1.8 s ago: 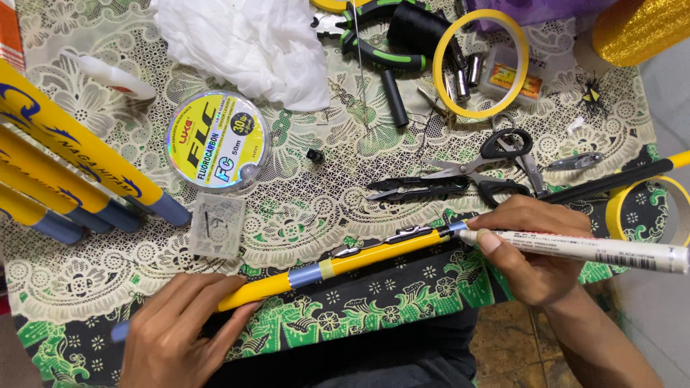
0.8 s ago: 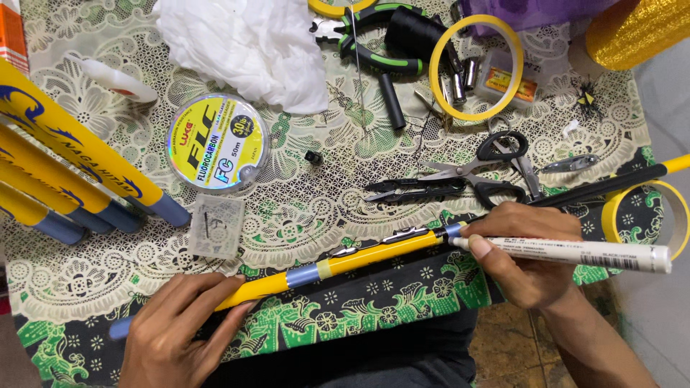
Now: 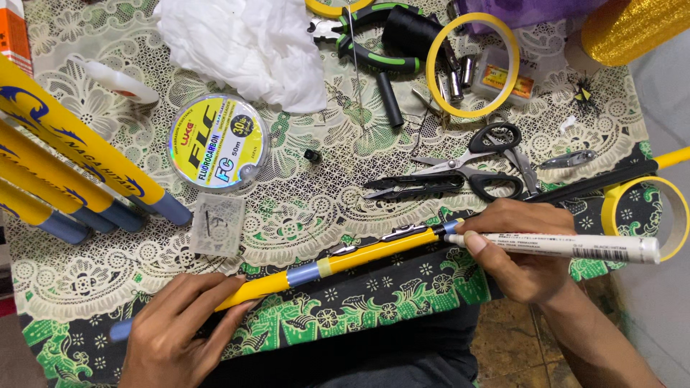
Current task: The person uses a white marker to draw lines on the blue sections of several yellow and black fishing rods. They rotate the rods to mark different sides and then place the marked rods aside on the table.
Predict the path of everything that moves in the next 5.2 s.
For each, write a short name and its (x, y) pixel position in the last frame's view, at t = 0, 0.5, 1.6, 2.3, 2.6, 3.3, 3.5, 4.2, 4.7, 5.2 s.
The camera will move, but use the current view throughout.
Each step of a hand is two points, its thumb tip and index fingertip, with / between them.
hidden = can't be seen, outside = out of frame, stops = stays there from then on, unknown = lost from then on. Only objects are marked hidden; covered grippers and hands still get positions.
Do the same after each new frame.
white Snowman marker: (553, 245) (551, 246) (551, 231) (539, 240) (540, 241) (546, 238) (548, 237) (554, 240) (540, 241) (545, 242)
right hand: (471, 233)/(457, 232) (470, 234)/(457, 235) (465, 224)/(453, 219) (457, 228)/(445, 222) (459, 228)/(447, 224) (464, 225)/(451, 221) (465, 228)/(450, 229) (472, 227)/(456, 221) (458, 228)/(447, 224) (465, 232)/(450, 229)

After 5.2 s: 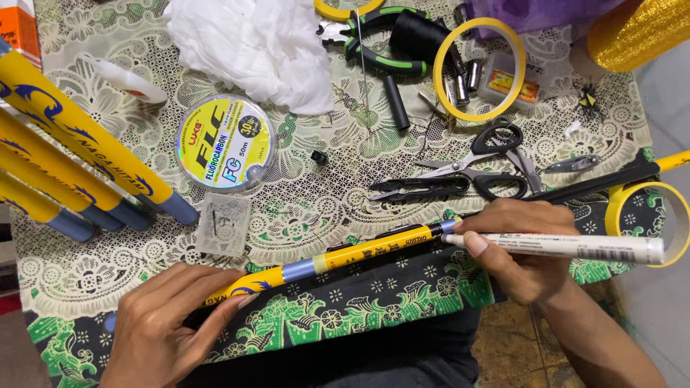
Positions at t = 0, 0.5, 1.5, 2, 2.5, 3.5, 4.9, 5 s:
yellow and black fishing rod with metal reel seat: (424, 233) (422, 229) (422, 228) (422, 228) (421, 228) (423, 235) (489, 220) (512, 192)
white Snowman marker: (552, 245) (548, 247) (547, 244) (547, 245) (551, 242) (543, 247) outside outside
left hand: (244, 300)/(241, 277) (242, 298)/(241, 271) (243, 297)/(243, 268) (242, 296)/(242, 271) (243, 298)/(243, 271) (248, 303)/(244, 280) (260, 353)/(253, 319) (281, 351)/(269, 316)
right hand: (472, 235)/(456, 231) (467, 232)/(456, 225) (467, 228)/(453, 223) (467, 230)/(454, 230) (471, 225)/(458, 224) (464, 229)/(452, 226) (672, 331)/(688, 320) outside

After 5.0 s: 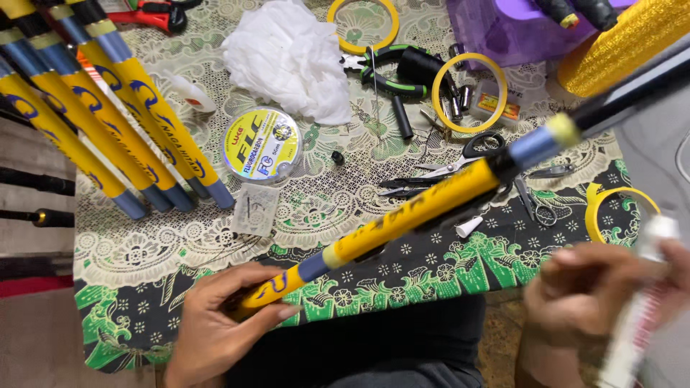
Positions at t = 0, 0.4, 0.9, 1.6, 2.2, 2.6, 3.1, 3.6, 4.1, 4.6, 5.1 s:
yellow and black fishing rod with metal reel seat: (480, 178) (566, 20) (656, 28) (362, 216) (326, 267) (323, 272) (347, 260) (361, 262) (351, 261) (350, 270) (345, 263)
white Snowman marker: (641, 307) (447, 322) (495, 319) (571, 221) (511, 218) (654, 188) (680, 168) (596, 259) (543, 245) (552, 246) (537, 236)
left hand: (296, 310)/(287, 281) (385, 303)/(377, 280) (398, 341)/(393, 264) unknown
right hand: (653, 263)/(666, 246) (380, 301)/(390, 230) (417, 279)/(418, 255) (525, 223)/(527, 195) (474, 228)/(472, 200) (625, 169)/(605, 130) outside/(676, 139) (538, 224)/(530, 198) (470, 233)/(463, 216) (473, 241)/(469, 226) (461, 233)/(454, 227)

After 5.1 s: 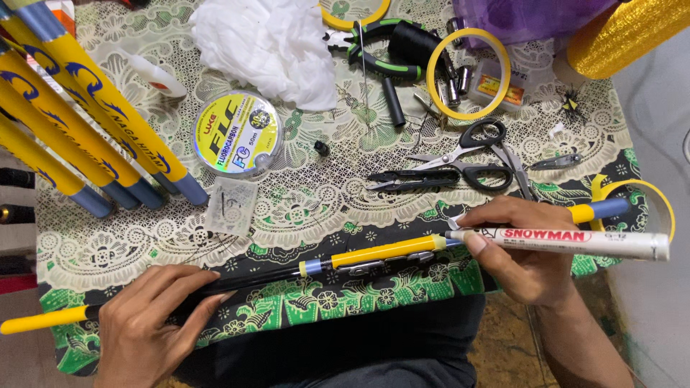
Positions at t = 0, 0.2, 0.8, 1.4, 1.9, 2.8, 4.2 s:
white Snowman marker: (558, 240) (554, 254) (549, 273) (539, 272) (538, 272) (543, 275) (553, 275)
right hand: (468, 234)/(461, 226) (467, 242)/(459, 237) (465, 248)/(458, 247) (460, 241)/(455, 245) (459, 243)/(456, 253) (465, 239)/(462, 248) (476, 244)/(470, 253)

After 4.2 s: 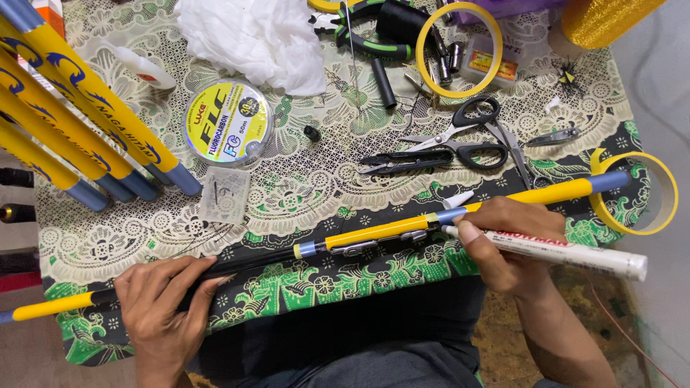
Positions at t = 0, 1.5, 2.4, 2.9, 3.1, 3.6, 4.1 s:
white Snowman marker: (546, 249) (549, 238) (540, 234) (545, 233) (544, 232) (538, 234) (535, 236)
right hand: (466, 222)/(462, 231) (465, 212)/(463, 223) (460, 210)/(458, 222) (463, 205)/(460, 218) (462, 209)/(461, 219) (458, 206)/(453, 218) (455, 210)/(450, 220)

